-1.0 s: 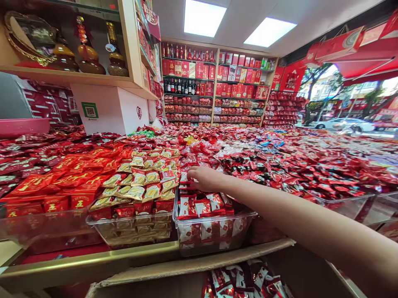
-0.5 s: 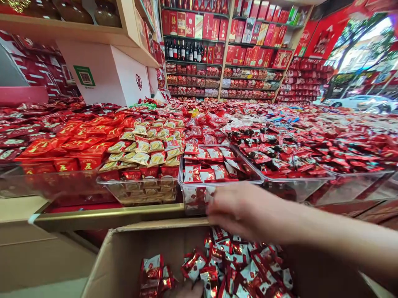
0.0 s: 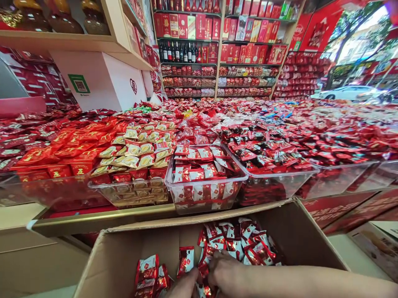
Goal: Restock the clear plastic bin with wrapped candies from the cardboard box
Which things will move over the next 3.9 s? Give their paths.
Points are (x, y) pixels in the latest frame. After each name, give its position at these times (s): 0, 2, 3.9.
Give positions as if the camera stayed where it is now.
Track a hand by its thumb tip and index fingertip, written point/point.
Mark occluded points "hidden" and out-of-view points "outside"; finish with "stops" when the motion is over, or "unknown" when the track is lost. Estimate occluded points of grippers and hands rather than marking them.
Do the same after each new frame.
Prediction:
red and white wrapped candy: (204, 272) (197, 148) (193, 168)
left hand: outside/(207, 288) (178, 215)/(187, 207) (204, 159)/(199, 160)
right hand: outside/(216, 295) (204, 142)/(203, 147) (206, 170)/(201, 172)

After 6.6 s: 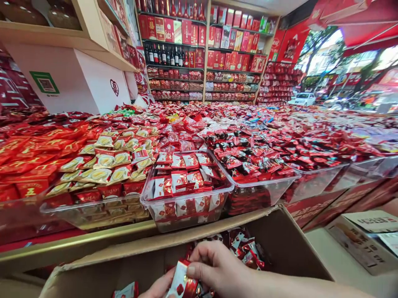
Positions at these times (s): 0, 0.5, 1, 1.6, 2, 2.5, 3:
red and white wrapped candy: (182, 281) (221, 196) (214, 172) (207, 171) hidden hidden hidden
right hand: (185, 270)/(191, 273) (240, 191)/(225, 186) (220, 166)/(216, 167) (221, 179)/(216, 181) (220, 177)/(216, 178) (234, 263)/(231, 254) (231, 250)/(233, 252)

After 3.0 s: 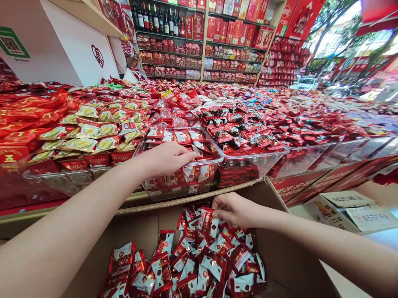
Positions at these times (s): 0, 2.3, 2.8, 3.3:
red and white wrapped candy: (210, 222) (154, 155) hidden hidden
right hand: (215, 216)/(217, 218) (151, 159)/(152, 154) (155, 151)/(158, 151) (197, 275)/(192, 262)

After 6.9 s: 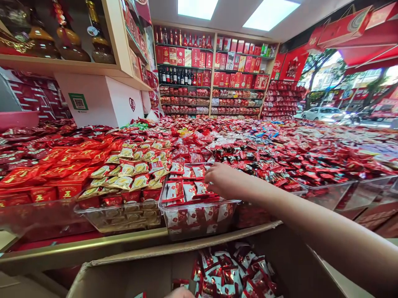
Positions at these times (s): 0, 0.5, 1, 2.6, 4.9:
red and white wrapped candy: hidden hidden (197, 297) (201, 172) hidden
right hand: (210, 189)/(213, 191) outside outside/(209, 292) (209, 189)/(207, 188) (220, 240)/(217, 246)

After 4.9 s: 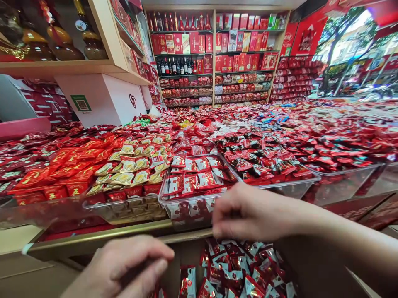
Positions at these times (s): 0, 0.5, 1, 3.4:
red and white wrapped candy: hidden hidden (201, 288) (191, 190)
right hand: (217, 234)/(215, 239) (233, 297)/(216, 283) (201, 278)/(200, 269) (205, 200)/(203, 201)

